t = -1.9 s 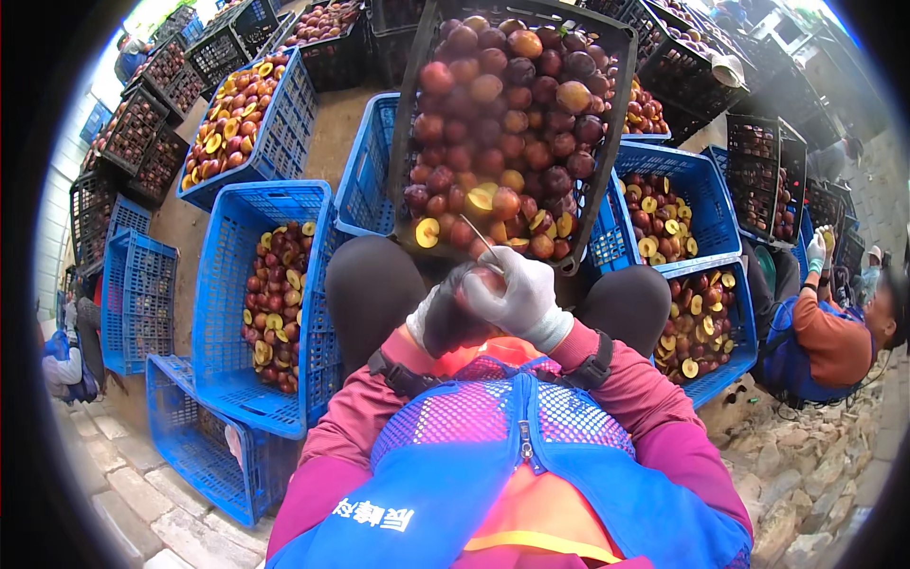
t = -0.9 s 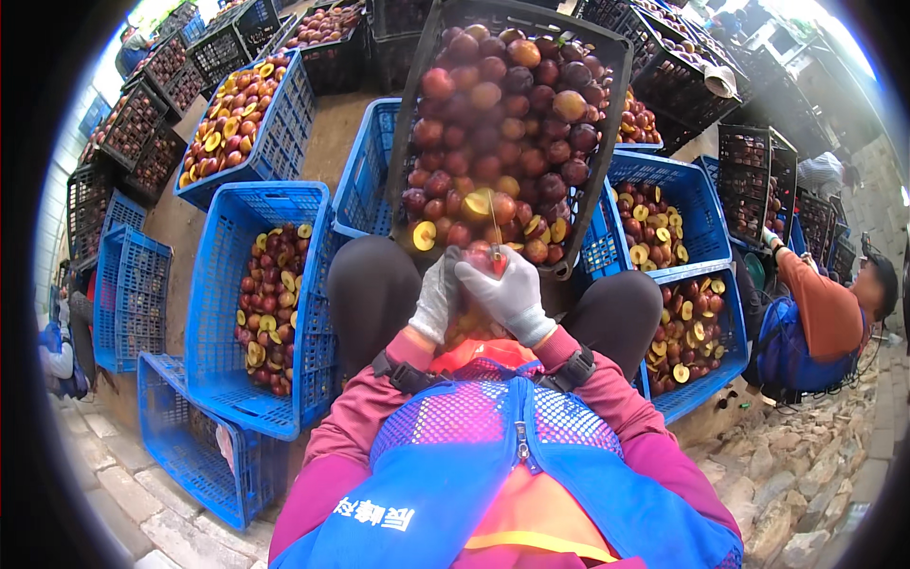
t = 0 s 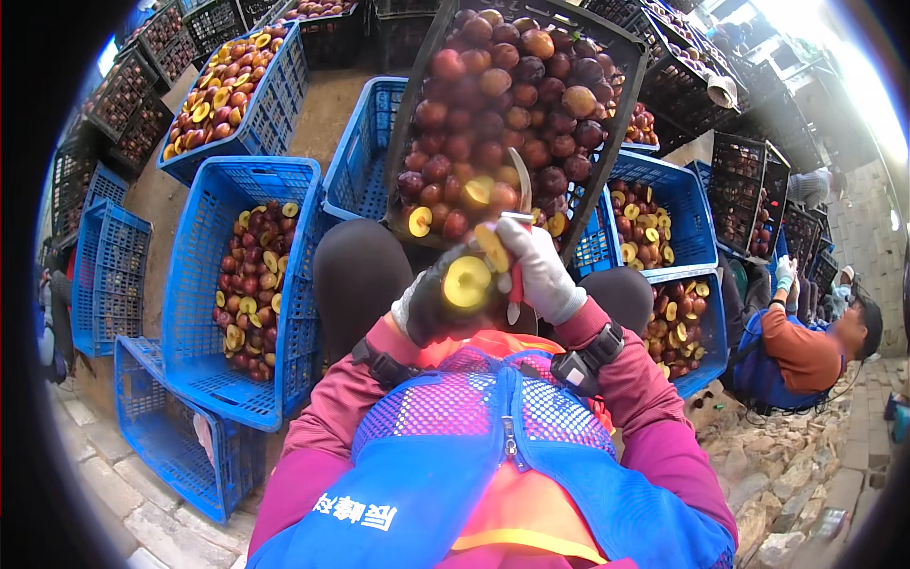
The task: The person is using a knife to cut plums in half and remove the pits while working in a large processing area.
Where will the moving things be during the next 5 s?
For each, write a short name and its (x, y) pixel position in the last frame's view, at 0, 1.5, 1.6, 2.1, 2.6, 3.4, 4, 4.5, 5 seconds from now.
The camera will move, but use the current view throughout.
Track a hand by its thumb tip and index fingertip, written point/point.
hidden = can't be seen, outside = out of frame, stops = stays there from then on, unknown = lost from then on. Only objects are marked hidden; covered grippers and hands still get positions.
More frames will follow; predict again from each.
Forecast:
red-handled curved knife: (520, 235) (601, 264) (596, 258) (543, 228) (522, 232) (534, 241) (555, 270) (535, 273) (516, 279)
red plum: hidden (501, 180) (506, 197) (498, 250) (496, 259) (522, 273) (524, 249) (517, 257) (512, 246)
left hand: (477, 289)/(491, 268) (492, 172)/(505, 170) (487, 187)/(507, 184) (468, 223)/(505, 232) (501, 272)/(502, 242) (525, 253)/(528, 264) (519, 261)/(517, 217) (517, 270)/(515, 221) (509, 236)/(523, 226)
right hand: (500, 223)/(483, 243) (608, 251)/(585, 239) (603, 244)/(579, 229) (547, 251)/(536, 219) (527, 259)/(526, 240) (540, 264)/(530, 257) (555, 298)/(554, 273) (530, 305)/(531, 289) (514, 302)/(526, 297)

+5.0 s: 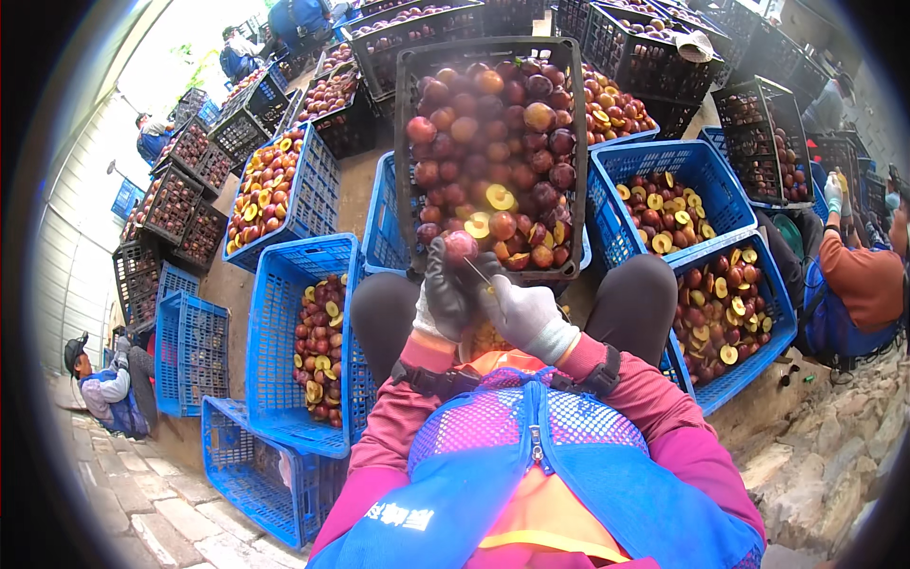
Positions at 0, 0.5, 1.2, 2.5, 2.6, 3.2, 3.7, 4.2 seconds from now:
red-handled curved knife: (483, 277) (479, 287) (532, 277) (527, 241) (539, 218) (540, 276) (523, 231) (479, 236)
red plum: (459, 250) (456, 264) (495, 281) (450, 274) (395, 257) hidden hidden hidden
red plum: hidden hidden hidden hidden hidden hidden (457, 223) (462, 262)
left hand: (451, 243)/(467, 233) (432, 249)/(461, 264) (495, 278)/(491, 260) (438, 252)/(457, 271) (371, 241)/(395, 259) (445, 229)/(440, 218) (460, 230)/(462, 209) (463, 265)/(477, 252)
right hand: (487, 297)/(498, 291) (487, 308)/(493, 289) (505, 267)/(499, 278) (512, 203)/(508, 226) (516, 171)/(523, 197) (538, 275)/(520, 271) (521, 216)/(501, 205) (487, 255)/(477, 230)

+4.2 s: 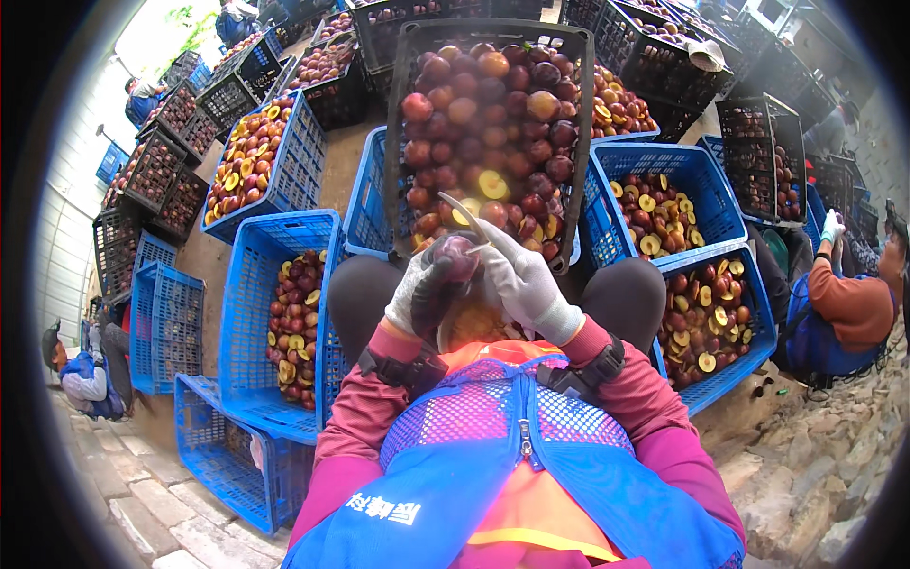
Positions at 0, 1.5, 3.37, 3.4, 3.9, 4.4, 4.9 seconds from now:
red-handled curved knife: (476, 230) (470, 276) (493, 260) (489, 261) (463, 280) (490, 243) (510, 262)
red plum: (455, 257) (430, 258) (470, 285) (467, 285) (462, 295) (425, 267) hidden
left hand: (456, 261)/(471, 247) (417, 266)/(430, 233) (456, 273)/(473, 278) (454, 273)/(471, 282) (473, 296)/(486, 289) (408, 241)/(430, 267) (386, 190)/(372, 168)
right hand: (483, 252)/(474, 223) (480, 303)/(474, 269) (462, 273)/(470, 271) (459, 276)/(469, 270) (457, 294)/(471, 280) (473, 202)/(467, 221) (503, 240)/(490, 252)

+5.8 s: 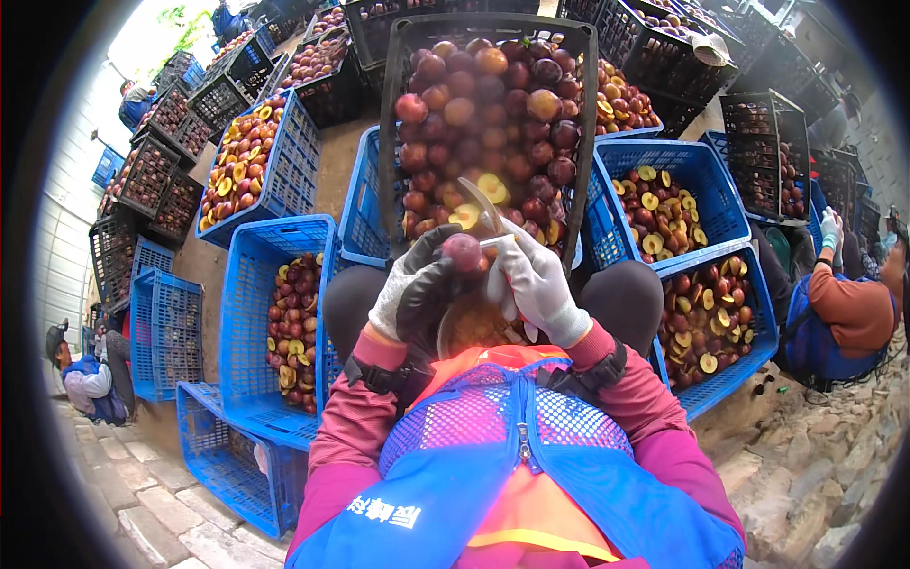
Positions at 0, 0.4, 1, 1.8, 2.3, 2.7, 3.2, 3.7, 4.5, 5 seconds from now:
red-handled curved knife: (496, 226) (478, 236) (483, 239) (472, 263) (475, 270) (472, 262) (504, 258) (491, 267) (507, 279) (515, 240)
red plum: (461, 253) (458, 264) (466, 265) (442, 244) (455, 252) (443, 241) (428, 236) (472, 276) (450, 289) hidden
left hand: (455, 257)/(461, 230) (461, 269)/(470, 247) (474, 267)/(480, 259) (436, 251)/(442, 228) (441, 244)/(456, 239) (438, 233)/(452, 234) (406, 218)/(435, 230) (477, 285)/(483, 288) (438, 262)/(451, 300) (261, 269)/(259, 271)
right hand: (503, 244)/(487, 220) (487, 255)/(477, 230) (487, 255)/(483, 262) (478, 286)/(477, 258) (475, 283)/(486, 269) (473, 281)/(480, 266) (486, 269)/(502, 236) (461, 285)/(481, 278) (487, 248)/(484, 273) (492, 210)/(489, 226)

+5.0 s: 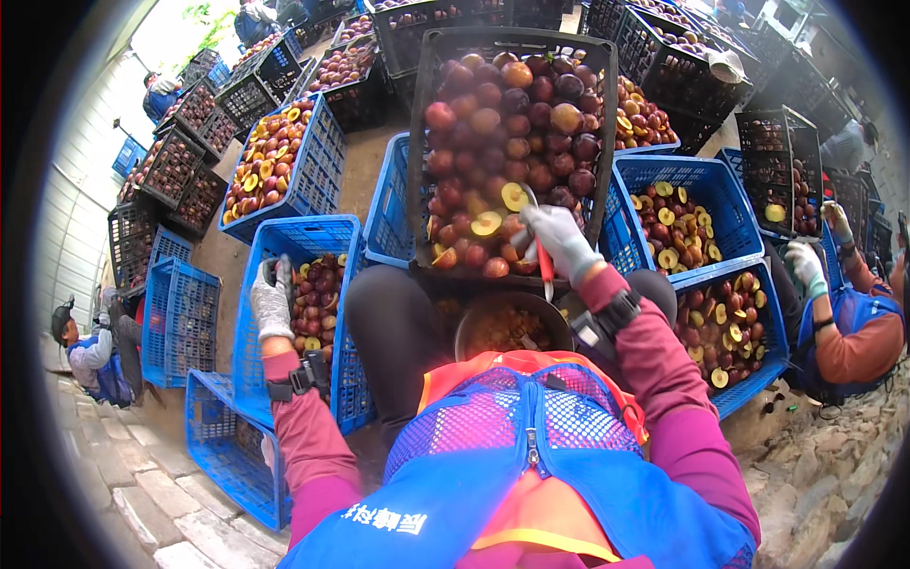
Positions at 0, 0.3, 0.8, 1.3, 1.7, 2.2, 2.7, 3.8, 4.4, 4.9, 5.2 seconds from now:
red-handled curved knife: (542, 242) (547, 290) (599, 292) (536, 248) (508, 234) (481, 237) (478, 248) (495, 273) (485, 280) (482, 277) (501, 291)
red plum: hidden hidden (511, 180) (489, 233) (483, 256) (472, 261) (470, 269) (468, 256) (456, 251) (465, 255) (451, 250)
left hand: (293, 254)/(289, 257) (458, 186)/(454, 159) (523, 185)/(509, 162) (469, 232)/(492, 225) (494, 280)/(488, 233) (483, 279)/(477, 242) (478, 285)/(469, 244) (453, 256)/(467, 237) (440, 245)/(466, 244) (455, 248)/(464, 253) (433, 239)/(457, 252)
right hand: (522, 212)/(518, 228) (546, 272)/(530, 276) (603, 272)/(583, 272) (541, 228)/(521, 217) (517, 241)/(501, 226) (487, 254)/(483, 232) (479, 262)/(483, 256) (502, 297)/(501, 271) (494, 306)/(500, 285) (490, 302)/(496, 282) (513, 306)/(513, 267)

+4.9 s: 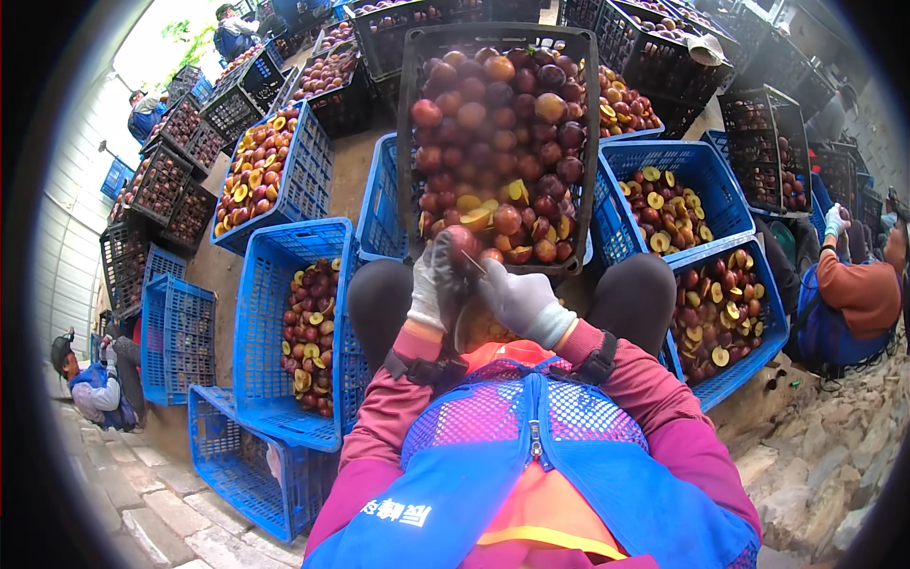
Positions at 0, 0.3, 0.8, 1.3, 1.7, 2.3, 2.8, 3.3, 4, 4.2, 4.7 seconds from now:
red-handled curved knife: (476, 265) (496, 278) (507, 243) (490, 260) (490, 237) (469, 285) (528, 209) (557, 277) (541, 204) (509, 213) (509, 226)
red plum: (458, 245) (444, 239) (484, 262) (485, 280) (479, 268) (459, 295) (333, 263) hidden hidden hidden hidden
red plum: hidden hidden hidden hidden hidden hidden hidden hidden (490, 212) (490, 239) (464, 247)
left hand: (448, 237)/(457, 243) (426, 230)/(450, 241) (463, 247)/(486, 255) (500, 278)/(513, 285) (455, 253)/(484, 267) (475, 315)/(477, 297) (328, 252)/(344, 260) (452, 164)/(443, 147) (498, 226)/(494, 198) (499, 249)/(498, 218) (456, 240)/(476, 237)
right hand: (486, 289)/(490, 269) (509, 292)/(506, 253) (477, 263)/(492, 259) (475, 281)/(500, 277) (464, 271)/(485, 264) (449, 297)/(461, 286) (503, 161)/(506, 190) (549, 257)/(534, 262) (543, 207)/(527, 192) (516, 227)/(504, 205) (511, 232)/(495, 218)

